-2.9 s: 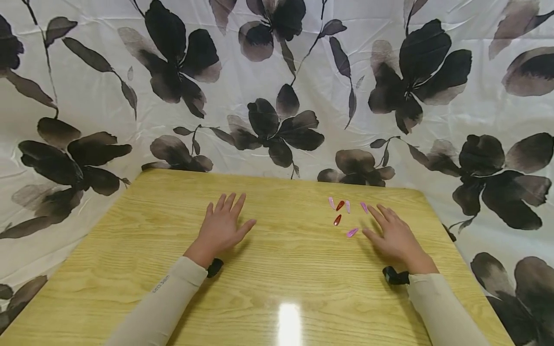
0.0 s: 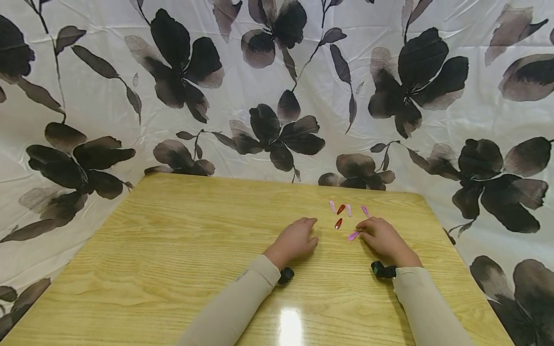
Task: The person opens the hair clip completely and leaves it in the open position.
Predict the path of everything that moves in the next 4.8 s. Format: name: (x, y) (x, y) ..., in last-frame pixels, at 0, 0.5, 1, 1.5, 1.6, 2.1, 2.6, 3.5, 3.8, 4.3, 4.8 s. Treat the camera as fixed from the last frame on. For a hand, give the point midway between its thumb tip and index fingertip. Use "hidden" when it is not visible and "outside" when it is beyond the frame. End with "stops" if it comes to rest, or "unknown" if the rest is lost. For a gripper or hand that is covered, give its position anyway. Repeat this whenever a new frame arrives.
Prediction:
pink snap hair clip: (353, 236) (353, 236) (353, 237) (353, 237) (354, 237) (353, 236) (352, 236) (350, 238) (350, 239) (348, 238) (339, 234)
left hand: (308, 227) (315, 231) (323, 234) (329, 238) (330, 238) (336, 240) (335, 240) (332, 237) (333, 237) (335, 236) (327, 231)
right hand: (349, 230) (349, 231) (348, 231) (349, 232) (348, 232) (347, 232) (347, 231) (347, 237) (345, 236) (344, 238) (336, 234)

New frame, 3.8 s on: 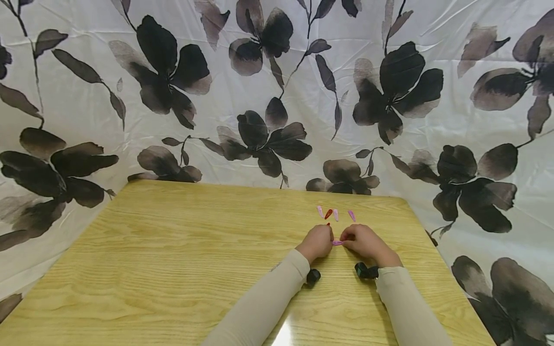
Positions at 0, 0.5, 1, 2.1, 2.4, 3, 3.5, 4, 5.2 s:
pink snap hair clip: (338, 243) (336, 242) (327, 238) (307, 230) (299, 230) (288, 229) stops
left hand: (321, 241) (323, 240) (315, 235) (294, 228) (287, 228) (276, 227) stops
right hand: (333, 240) (332, 242) (324, 238) (303, 229) (296, 228) (285, 227) (281, 225) stops

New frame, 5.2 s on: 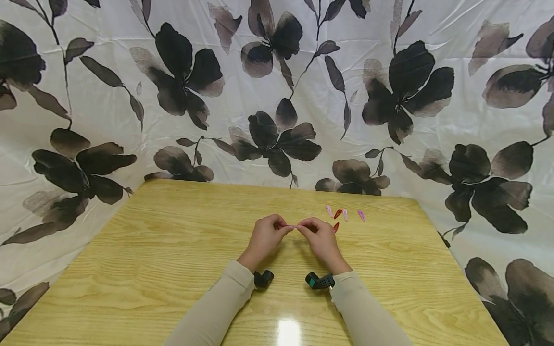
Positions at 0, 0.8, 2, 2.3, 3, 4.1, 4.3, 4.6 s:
pink snap hair clip: (294, 227) (294, 225) (293, 226) (292, 229) (288, 236) (287, 242) stops
left hand: (282, 227) (282, 227) (281, 227) (280, 228) (277, 235) (276, 241) stops
right hand: (289, 225) (290, 223) (288, 225) (288, 228) (285, 235) (284, 242) stops

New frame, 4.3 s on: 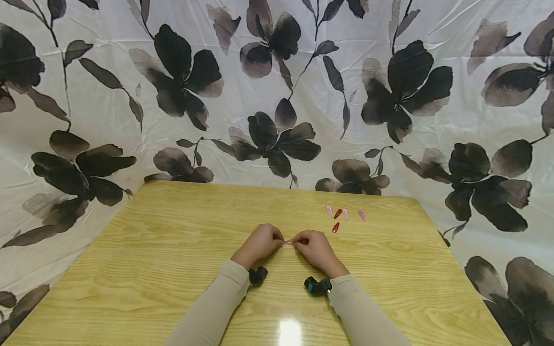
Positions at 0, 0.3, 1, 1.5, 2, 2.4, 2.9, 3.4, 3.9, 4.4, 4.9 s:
left hand: (276, 241) (276, 241) (281, 235) (291, 229) (300, 226) (309, 224) (315, 222) (320, 224) (325, 228) stops
right hand: (284, 242) (284, 242) (288, 236) (300, 228) (309, 220) (315, 216) (321, 214) (325, 216) (328, 220) (329, 221) (330, 224)

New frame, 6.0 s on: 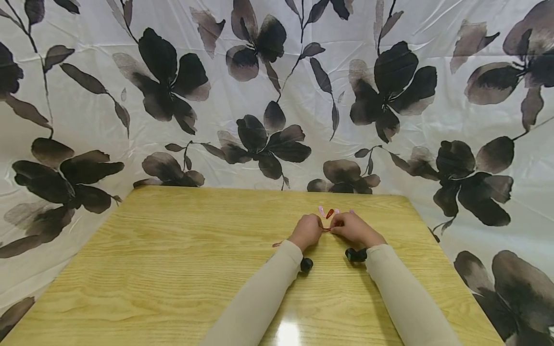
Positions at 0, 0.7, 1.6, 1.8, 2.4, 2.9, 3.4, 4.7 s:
red snap hair clip: (326, 230) (322, 230) (311, 231) (308, 232) (297, 235) (291, 238) stops
left hand: (312, 229) (309, 229) (299, 229) (295, 231) (285, 234) (278, 238) stops
right hand: (323, 229) (318, 229) (308, 229) (304, 230) (295, 234) (288, 236) stops

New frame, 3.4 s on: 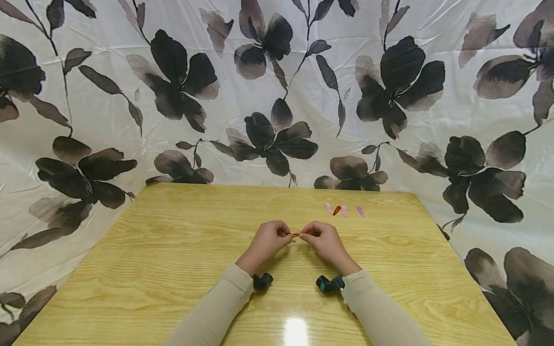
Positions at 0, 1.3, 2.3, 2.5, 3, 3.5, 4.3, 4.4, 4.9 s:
red snap hair clip: (295, 235) (298, 236) (296, 236) (295, 236) (294, 241) (295, 245) stops
left hand: (283, 235) (285, 236) (284, 237) (284, 237) (281, 240) (282, 244) stops
right hand: (292, 233) (292, 236) (292, 237) (292, 237) (291, 241) (292, 245) stops

